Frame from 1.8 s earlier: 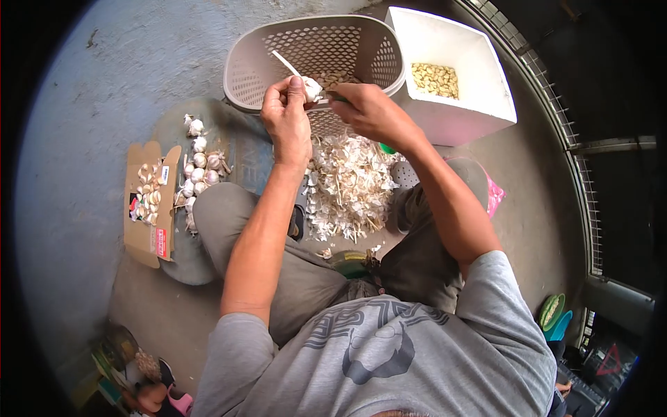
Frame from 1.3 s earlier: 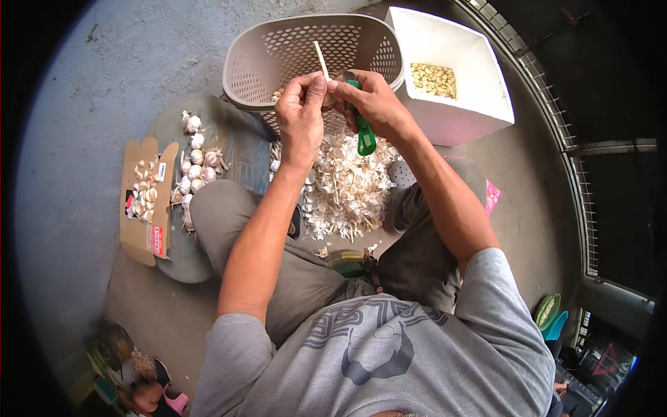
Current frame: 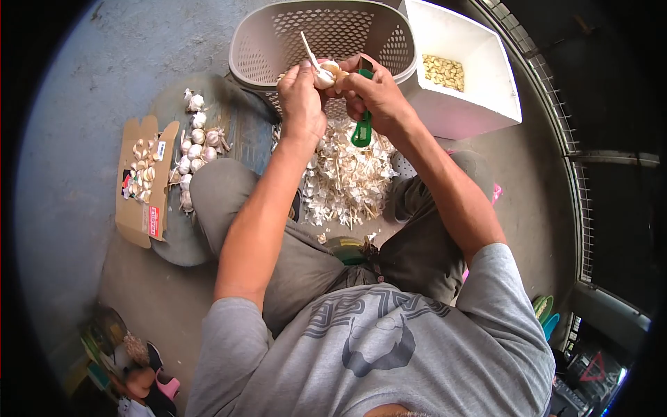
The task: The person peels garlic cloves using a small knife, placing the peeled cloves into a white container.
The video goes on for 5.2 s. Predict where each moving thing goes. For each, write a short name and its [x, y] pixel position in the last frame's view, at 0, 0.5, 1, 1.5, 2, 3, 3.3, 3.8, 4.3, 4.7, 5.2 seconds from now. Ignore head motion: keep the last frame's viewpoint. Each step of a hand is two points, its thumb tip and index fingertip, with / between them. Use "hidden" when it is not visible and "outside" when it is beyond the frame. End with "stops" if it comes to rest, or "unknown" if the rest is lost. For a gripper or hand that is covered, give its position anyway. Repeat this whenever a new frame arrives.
green utility knife: [363, 117] [371, 113] [373, 109] [380, 109] [380, 110] [385, 113] [409, 106] [405, 108] [395, 104] [382, 129] [372, 83]
garlic bulb with long stem: [324, 76] [326, 75] [325, 74] [324, 76] [321, 78] [329, 91] [309, 86] [319, 92] [324, 92] [330, 83] [320, 85]
left hand: [304, 60]/[326, 61] [329, 60]/[329, 58] [337, 74]/[330, 63] [346, 78]/[339, 68] [346, 78]/[343, 76] [354, 88]/[353, 84] [327, 64]/[328, 59] [335, 70]/[341, 72] [329, 64]/[339, 71] [322, 63]/[336, 71] [305, 54]/[327, 66]
right hand: [338, 77]/[340, 74] [347, 71]/[342, 70] [353, 65]/[346, 68] [364, 61]/[357, 56] [360, 66]/[360, 65] [355, 74]/[361, 79] [396, 77]/[396, 79] [378, 51]/[369, 45] [366, 74]/[365, 70] [330, 88]/[339, 89] [349, 82]/[347, 76]

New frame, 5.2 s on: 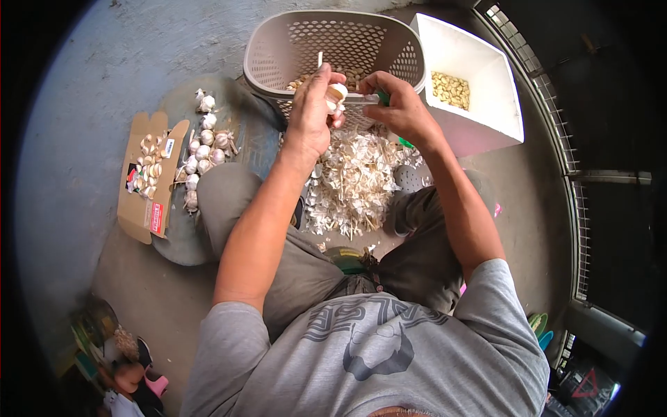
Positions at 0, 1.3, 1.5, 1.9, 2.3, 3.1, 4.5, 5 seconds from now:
green utility knife: [384, 99] [387, 127] [390, 131] [402, 132] [386, 134] [368, 138] [389, 133] [400, 114]
garlic bulb with long stem: [335, 98] [353, 96] [347, 101] [339, 92] [358, 84] [343, 88] [364, 98] [398, 73]
left hand: [322, 66]/[342, 79] [359, 82]/[360, 86] [353, 82]/[358, 86] [330, 76]/[349, 77] [346, 75]/[355, 80] [327, 75]/[339, 77] [340, 81]/[342, 81] [361, 92]/[359, 76]
right hand: [363, 96]/[361, 91] [367, 86]/[361, 82] [365, 99]/[363, 98] [360, 78]/[360, 71] [356, 79]/[359, 74] [352, 78]/[350, 86] [359, 92]/[362, 100] [397, 60]/[393, 62]

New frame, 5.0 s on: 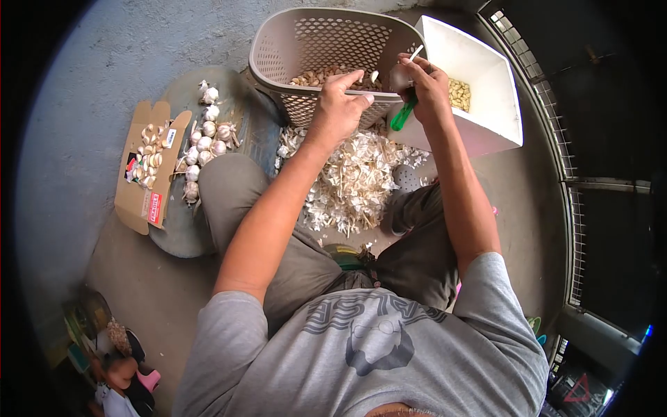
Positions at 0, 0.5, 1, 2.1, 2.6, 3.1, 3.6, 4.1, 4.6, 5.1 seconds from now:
green utility knife: [403, 113] [383, 126] [381, 133] [402, 132] [391, 139] [374, 102] [389, 138] [395, 135] [379, 127] [388, 124]
garlic bulb with long stem: [403, 73] [370, 88] [359, 88] [377, 85] [354, 91] [351, 90] [363, 92] [389, 97] [369, 84] [385, 80]
left hand: [366, 90]/[365, 74] [373, 88]/[373, 91] [349, 86]/[358, 87] [361, 74]/[370, 77] [338, 69]/[354, 82] [348, 79]/[359, 95] [351, 75]/[362, 86] [336, 71]/[348, 81] [352, 75]/[360, 87] [346, 75]/[352, 81]
right hand: [403, 60]/[399, 62] [373, 71]/[363, 80] [360, 75]/[364, 79] [369, 85]/[375, 80] [353, 93]/[363, 91] [354, 100]/[366, 96] [361, 88]/[361, 85] [378, 90]/[374, 92] [363, 75]/[362, 75] [383, 64]/[379, 75]

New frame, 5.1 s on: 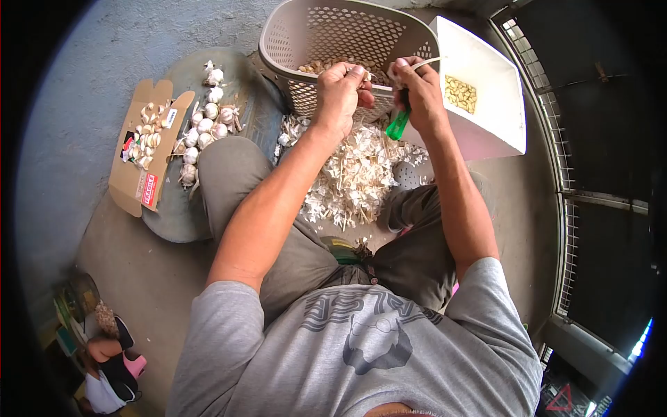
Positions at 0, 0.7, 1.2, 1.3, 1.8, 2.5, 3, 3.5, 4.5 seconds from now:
green utility knife: [399, 120] [420, 123] [428, 131] [428, 121] [396, 131] [404, 126] [413, 91] [406, 89] hidden
garlic bulb with long stem: [400, 75] [411, 81] [415, 95] [425, 76] [390, 88] [406, 86] [406, 89] [403, 92] [387, 92]
left hand: [361, 66]/[366, 73] [374, 73]/[379, 82] [368, 66]/[378, 79] [364, 63]/[374, 75] [358, 59]/[373, 67] [379, 73]/[385, 77] [379, 76]/[380, 88] [378, 75]/[373, 84] [365, 71]/[370, 80]
right hand: [400, 59]/[395, 69] [395, 69]/[396, 71] [402, 87]/[398, 93] [412, 69]/[406, 71] [371, 77]/[369, 85] [391, 74]/[388, 75] [386, 86]/[391, 83] [389, 91]/[402, 90] [366, 94]/[386, 91]

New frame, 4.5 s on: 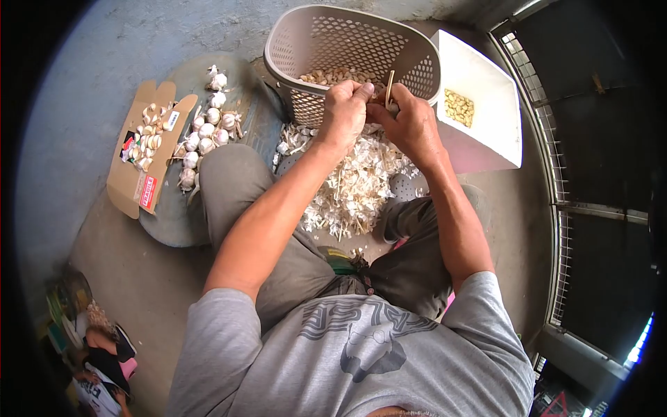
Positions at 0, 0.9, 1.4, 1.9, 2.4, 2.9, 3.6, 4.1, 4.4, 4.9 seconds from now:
green utility knife: hidden [402, 136] [408, 143] [403, 143] [395, 119] [411, 112] [393, 123] [396, 127] [397, 125] [402, 125]
garlic bulb with long stem: [390, 106] [397, 92] [383, 91] [373, 91] [378, 107] [367, 89] [368, 96] [376, 92] [376, 93] [394, 92]
left hand: [370, 84]/[374, 94] [395, 98]/[388, 96] [384, 87]/[389, 90] [368, 75]/[381, 81] [378, 93]/[387, 99] [365, 76]/[370, 82] [361, 75]/[369, 90] [384, 78]/[388, 83] [378, 75]/[379, 88] [401, 96]/[389, 99]
right hand: [370, 107]/[390, 105] [410, 77]/[387, 83] [394, 85]/[389, 86] [394, 82]/[392, 77] [389, 91]/[388, 76] [405, 83]/[405, 81] [373, 97]/[377, 102] [389, 82]/[377, 93] [388, 85]/[384, 96] [401, 81]/[397, 88]

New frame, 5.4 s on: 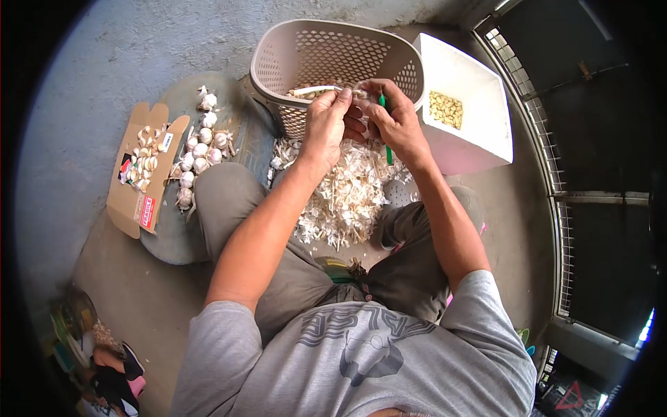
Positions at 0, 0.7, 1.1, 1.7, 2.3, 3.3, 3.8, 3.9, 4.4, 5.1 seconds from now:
green utility knife: [386, 127] [375, 104] [377, 129] [405, 129] [378, 113] [406, 124] [382, 118] [379, 117] [377, 122] [385, 123]
garlic bulb with long stem: [357, 99] [352, 96] [351, 101] [376, 109] [358, 107] [381, 101] [361, 110] [360, 110] [351, 114] [357, 118]
left hand: [347, 89]/[359, 103] [349, 86]/[354, 104] [339, 91]/[351, 97] [368, 102]/[373, 113] [348, 97]/[357, 108] [361, 105]/[363, 103] [349, 94]/[361, 112] [355, 96]/[364, 117] [345, 97]/[352, 113] [358, 103]/[362, 123]
right hand: [363, 103]/[364, 95] [351, 97]/[371, 103] [350, 98]/[352, 96] [373, 115]/[376, 108] [352, 111]/[358, 102] [375, 101]/[380, 99] [359, 119]/[363, 107] [359, 120]/[369, 116] [361, 122]/[369, 108] [361, 121]/[370, 120]

